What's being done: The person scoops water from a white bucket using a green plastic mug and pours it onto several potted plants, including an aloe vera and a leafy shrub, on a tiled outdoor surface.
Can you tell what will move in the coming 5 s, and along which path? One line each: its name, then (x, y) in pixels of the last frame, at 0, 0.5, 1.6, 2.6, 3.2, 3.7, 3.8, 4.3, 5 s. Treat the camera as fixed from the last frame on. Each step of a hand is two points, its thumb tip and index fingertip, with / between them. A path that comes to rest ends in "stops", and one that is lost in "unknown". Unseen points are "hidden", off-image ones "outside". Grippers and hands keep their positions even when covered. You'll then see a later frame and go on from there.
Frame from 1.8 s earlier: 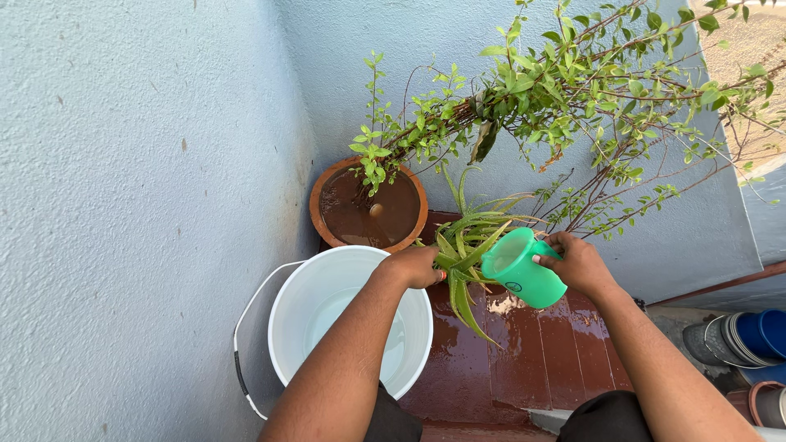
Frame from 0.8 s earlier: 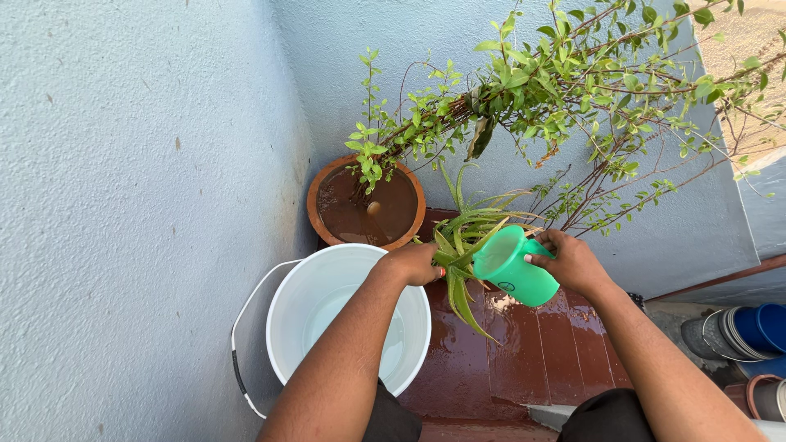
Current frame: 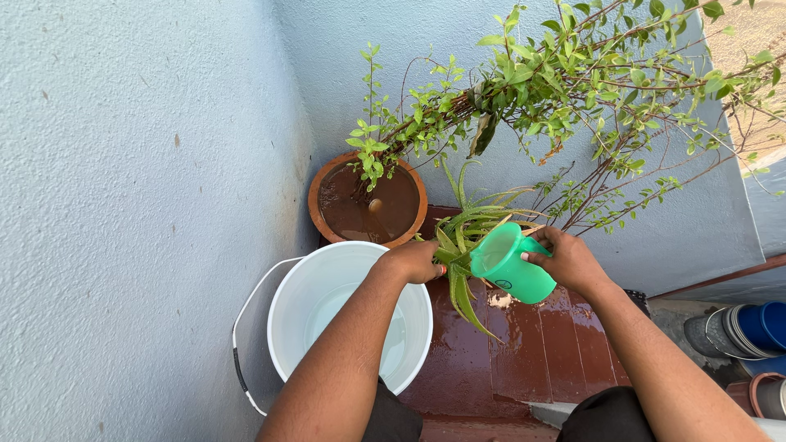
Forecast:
green plastic mug: (512, 264) (514, 259) (550, 231) (542, 260) (527, 254) (516, 213) (523, 204) (525, 292) (526, 295)
right hand: (523, 258)/(535, 240) (535, 245)/(549, 232) (575, 219)/(594, 212) (550, 254)/(564, 245) (539, 254)/(547, 250) (539, 230)/(546, 220) (543, 224)/(551, 215) (533, 268)/(537, 270) (529, 274)/(535, 271)

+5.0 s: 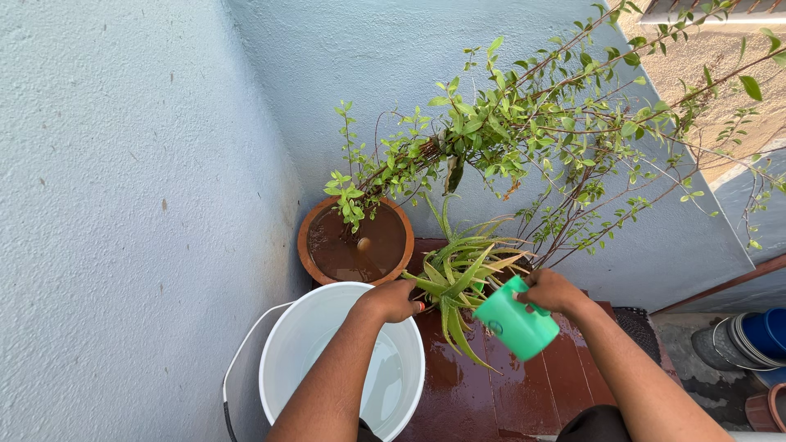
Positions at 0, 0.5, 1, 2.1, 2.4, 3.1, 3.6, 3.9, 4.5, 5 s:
green plastic mug: (516, 319) (504, 256) (505, 295) (479, 296) (394, 292) (382, 352) (342, 396) (348, 398) (479, 258) (628, 268)
left hand: (422, 308)/(414, 283) (420, 307)/(411, 281) (426, 309)/(418, 283) (410, 310)/(401, 281) (369, 308)/(362, 290) (322, 351)/(317, 348) (309, 361)/(315, 348) (334, 318)/(331, 315) (413, 278)/(399, 254) (481, 318)/(474, 265)
right hand: (516, 298)/(522, 295) (514, 263)/(530, 251) (521, 276)/(530, 264) (499, 284)/(501, 271) (417, 308)/(416, 281) (385, 374)/(382, 374) (334, 416)/(337, 386) (329, 388)/(345, 376) (497, 248)/(499, 255) (644, 252)/(649, 268)

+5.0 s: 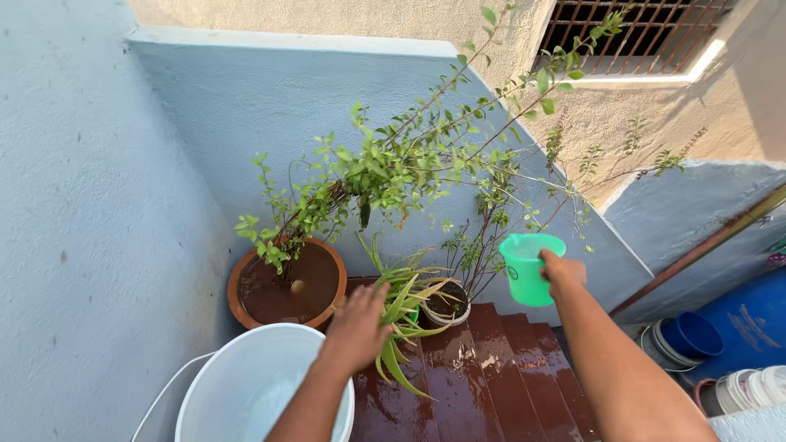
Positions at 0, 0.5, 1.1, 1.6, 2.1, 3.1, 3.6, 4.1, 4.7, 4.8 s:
green plastic mug: (531, 269) (521, 288) (507, 308) (504, 294) (502, 270) (508, 273) (514, 286) (503, 268) (499, 275) (499, 273)
left hand: (393, 329)/(384, 282) (444, 355)/(439, 300) (448, 356)/(448, 307) (440, 359)/(435, 310) (437, 362)/(430, 324) (437, 366)/(428, 329) (434, 360)/(427, 323) (433, 360)/(431, 320) (438, 322)/(433, 277) (439, 319)/(434, 275)
right hand: (541, 254)/(547, 267) (529, 274)/(532, 282) (517, 296)/(516, 302) (513, 287)/(512, 295) (508, 266)/(507, 276) (516, 263)/(515, 277) (508, 284)/(518, 287) (506, 270)/(512, 268) stops

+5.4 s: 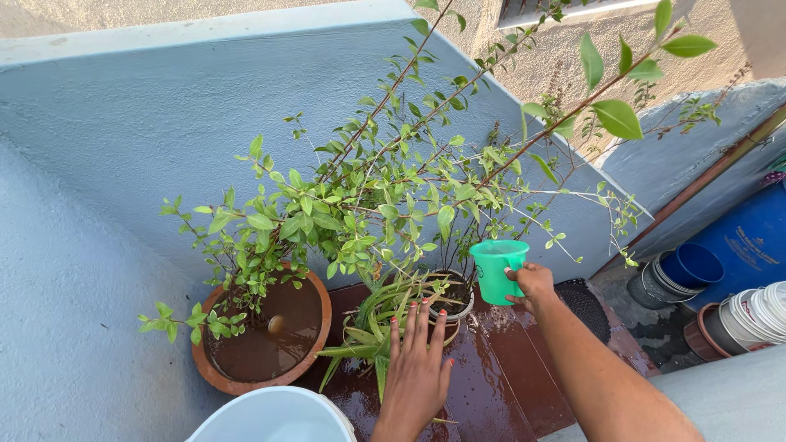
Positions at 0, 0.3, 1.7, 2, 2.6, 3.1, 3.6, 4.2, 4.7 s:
left hand: (450, 360)/(439, 310) (445, 353)/(432, 303) (436, 371)/(421, 316) stops

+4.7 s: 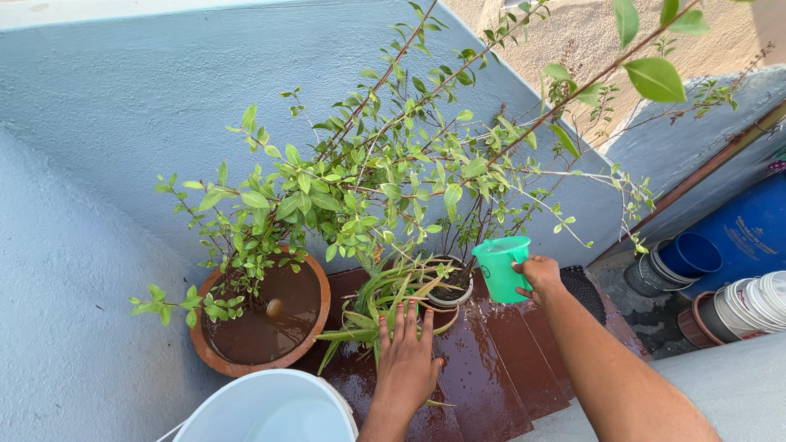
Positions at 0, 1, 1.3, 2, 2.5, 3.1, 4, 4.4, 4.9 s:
green plastic mug: (504, 269) (504, 271) (503, 270) (506, 259) (499, 246) (494, 229) (495, 231) (506, 238) (509, 237)
right hand: (513, 266)/(517, 259) (512, 267)/(518, 261) (513, 264)/(518, 261) (530, 240)/(528, 246) (525, 221)/(519, 227) (528, 198)/(515, 205) (531, 199)/(519, 196) (539, 204)/(524, 214) (541, 203)/(526, 211)

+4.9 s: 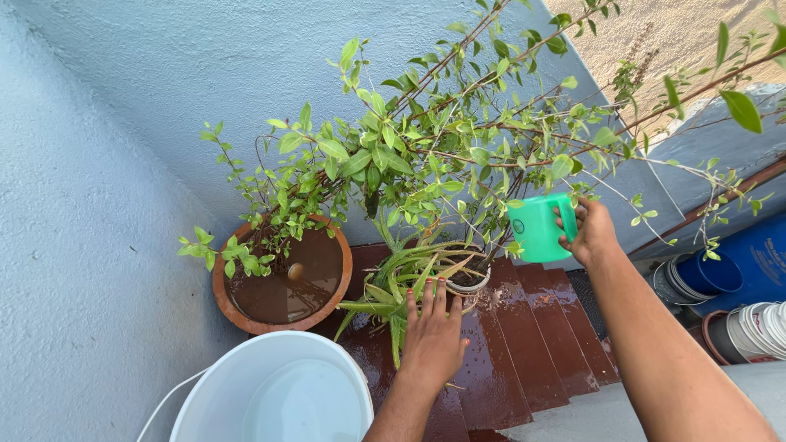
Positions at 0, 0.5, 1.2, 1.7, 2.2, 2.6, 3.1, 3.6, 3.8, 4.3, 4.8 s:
green plastic mug: (540, 228) (523, 216) (516, 207) (508, 216) (505, 216) (503, 215) stops
right hand: (580, 197)/(562, 204) (562, 184)/(543, 190) (558, 177)/(543, 179) (538, 179)/(527, 191) (534, 180)/(524, 191) stops

